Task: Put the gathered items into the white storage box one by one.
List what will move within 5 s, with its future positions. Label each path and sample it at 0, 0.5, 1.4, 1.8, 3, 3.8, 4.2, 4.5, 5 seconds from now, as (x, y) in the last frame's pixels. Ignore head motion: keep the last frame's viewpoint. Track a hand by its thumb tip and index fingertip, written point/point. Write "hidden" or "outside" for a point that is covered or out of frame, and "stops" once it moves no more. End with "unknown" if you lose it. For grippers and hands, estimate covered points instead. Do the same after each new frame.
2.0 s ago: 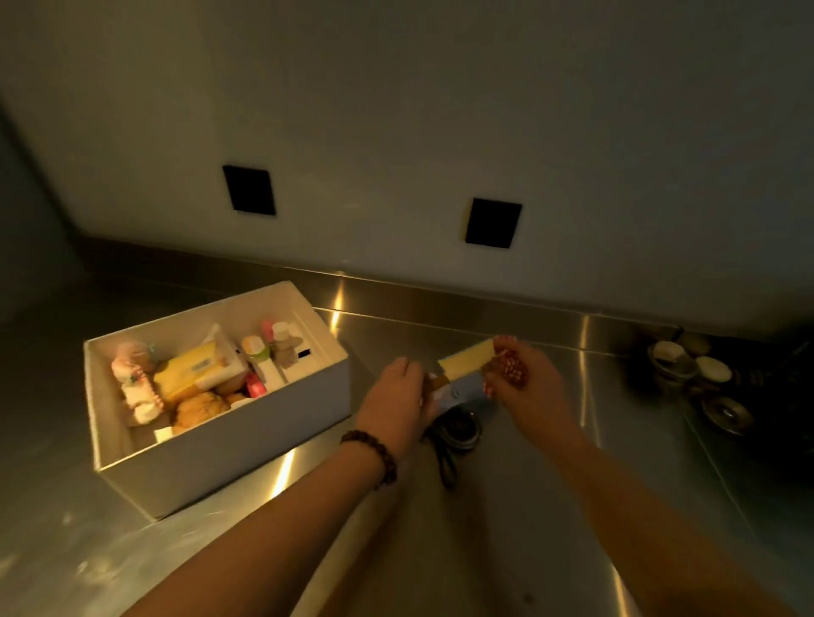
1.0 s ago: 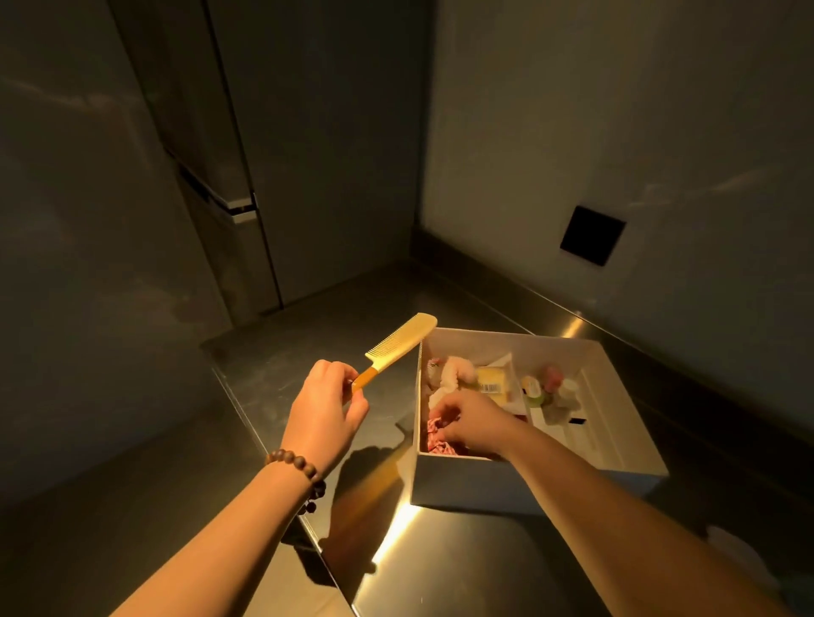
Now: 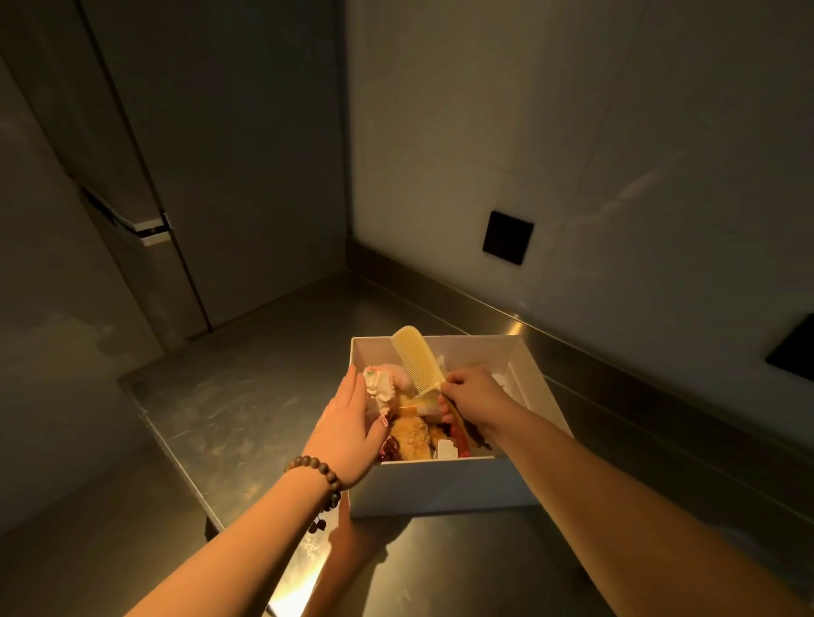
yellow comb with wooden handle: (425, 373) (380, 398) (369, 374) stops
keychain with green charm and strap: outside outside outside outside outside (647, 504) (552, 369) (466, 404) (441, 439)
round jar with black lid: outside outside outside outside (704, 613) (712, 529) (640, 426) (556, 395) (495, 407)
left hand: (391, 413)/(371, 361) (383, 408)/(360, 355) (405, 410)/(387, 367) (579, 472)/(564, 408) (626, 578)/(627, 554) (635, 465)/(637, 445) (546, 317)/(548, 293) (466, 381)/(472, 369) (413, 394)/(396, 355)
right hand: (444, 384)/(436, 386) (387, 403)/(389, 407) (444, 395)/(434, 386) (613, 480)/(612, 448) (669, 616)/(697, 583) (670, 535)/(703, 491) (604, 435)/(633, 391) (529, 410)/(549, 370) (480, 428)/(492, 382)

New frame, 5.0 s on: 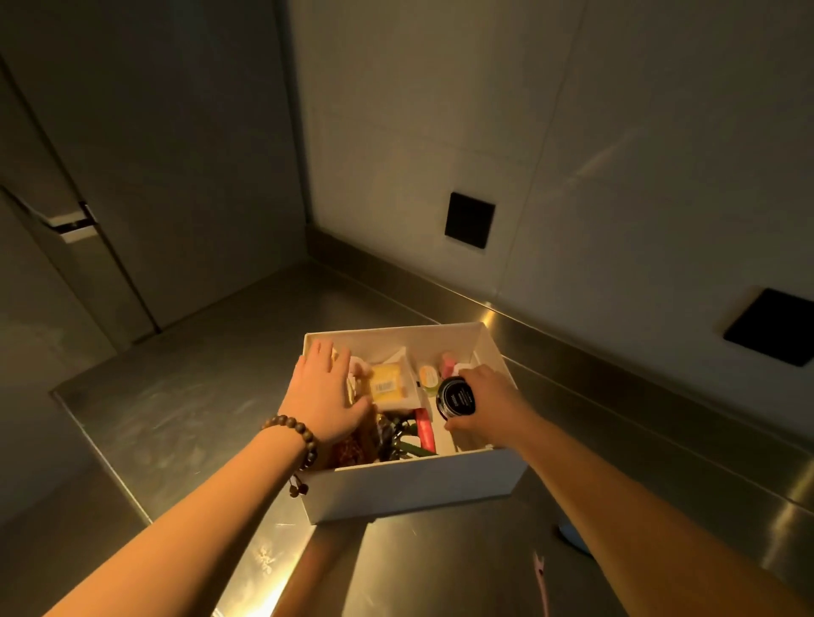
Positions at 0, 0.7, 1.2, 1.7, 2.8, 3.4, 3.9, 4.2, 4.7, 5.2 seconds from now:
round jar with black lid: (457, 398) (454, 414) (458, 423) stops
small container with pale pink lid: (610, 505) (610, 505) (610, 505) (598, 500) (580, 403) (450, 399) (460, 410) stops
long pink hair clip: (542, 583) (542, 583) (542, 583) (542, 583) (511, 430) (384, 375) (401, 382) (450, 393) (435, 408) hidden
left hand: (370, 391)/(352, 350) (370, 391)/(349, 357) (454, 423)/(451, 363) (555, 572)/(571, 509) (504, 434)/(502, 420) (367, 388)/(363, 383) (398, 377)/(401, 366) (356, 391)/(330, 343) (357, 394)/(323, 344) (440, 405)/(430, 351)
right hand: (442, 421)/(454, 372) (445, 409)/(450, 386) (587, 464)/(586, 441) (591, 509)/(587, 489) (562, 421)/(567, 376) (444, 415)/(439, 379) (403, 391)/(401, 388) (436, 386)/(444, 387) (440, 356)/(432, 383) (597, 384)/(558, 411)

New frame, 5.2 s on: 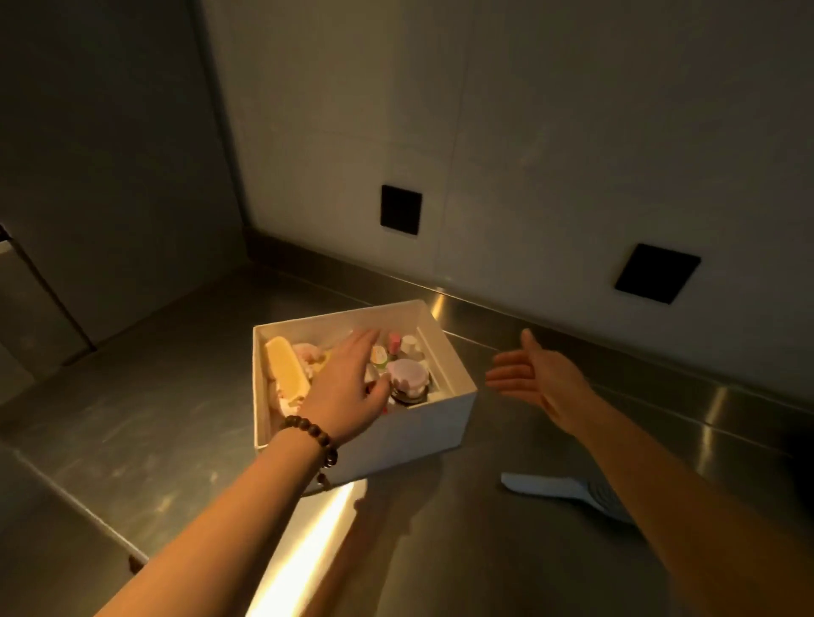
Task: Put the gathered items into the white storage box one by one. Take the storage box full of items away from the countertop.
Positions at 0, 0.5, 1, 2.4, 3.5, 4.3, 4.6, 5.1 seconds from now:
white storage box: (361, 392) (361, 392) (361, 392) (361, 392) (371, 390) (325, 427) (266, 464) (80, 554)
blue hairbrush: (579, 491) (621, 495) (635, 447) (372, 350) outside stops
left hand: (390, 369)/(376, 323) (546, 490)/(536, 452) (536, 442)/(540, 429) (372, 407)/(354, 383) (302, 380)/(256, 331) (254, 403)/(228, 361) (174, 460)/(134, 421) outside
right hand: (520, 335)/(493, 365) (683, 482)/(670, 487) (703, 421)/(670, 434) (385, 304)/(381, 321) (432, 336)/(444, 311) (406, 393)/(419, 356) (348, 407)/(361, 365) (181, 449)/(198, 394)

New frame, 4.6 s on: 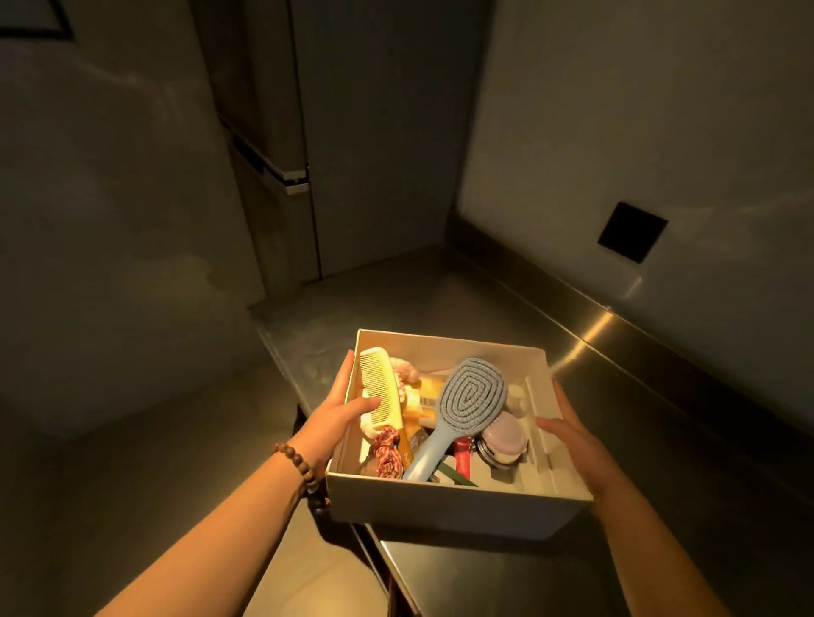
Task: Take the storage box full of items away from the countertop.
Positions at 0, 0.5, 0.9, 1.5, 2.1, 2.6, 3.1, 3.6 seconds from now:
white storage box: (455, 433) (320, 437) (108, 398) (35, 346) (94, 331) (151, 402) (176, 411) (170, 410)
left hand: (381, 395)/(357, 352) (235, 413)/(202, 371) (16, 396)/outside outside (38, 346)/(15, 335) (106, 409)/(103, 395) (150, 418)/(132, 405) (161, 425)/(135, 414)
right hand: (530, 413)/(549, 377) (391, 389)/(409, 349) (181, 349)/(218, 310) (93, 307)/(124, 281) (132, 308)/(140, 284) (182, 386)/(191, 365) (199, 398)/(209, 377) (190, 413)/(211, 387)

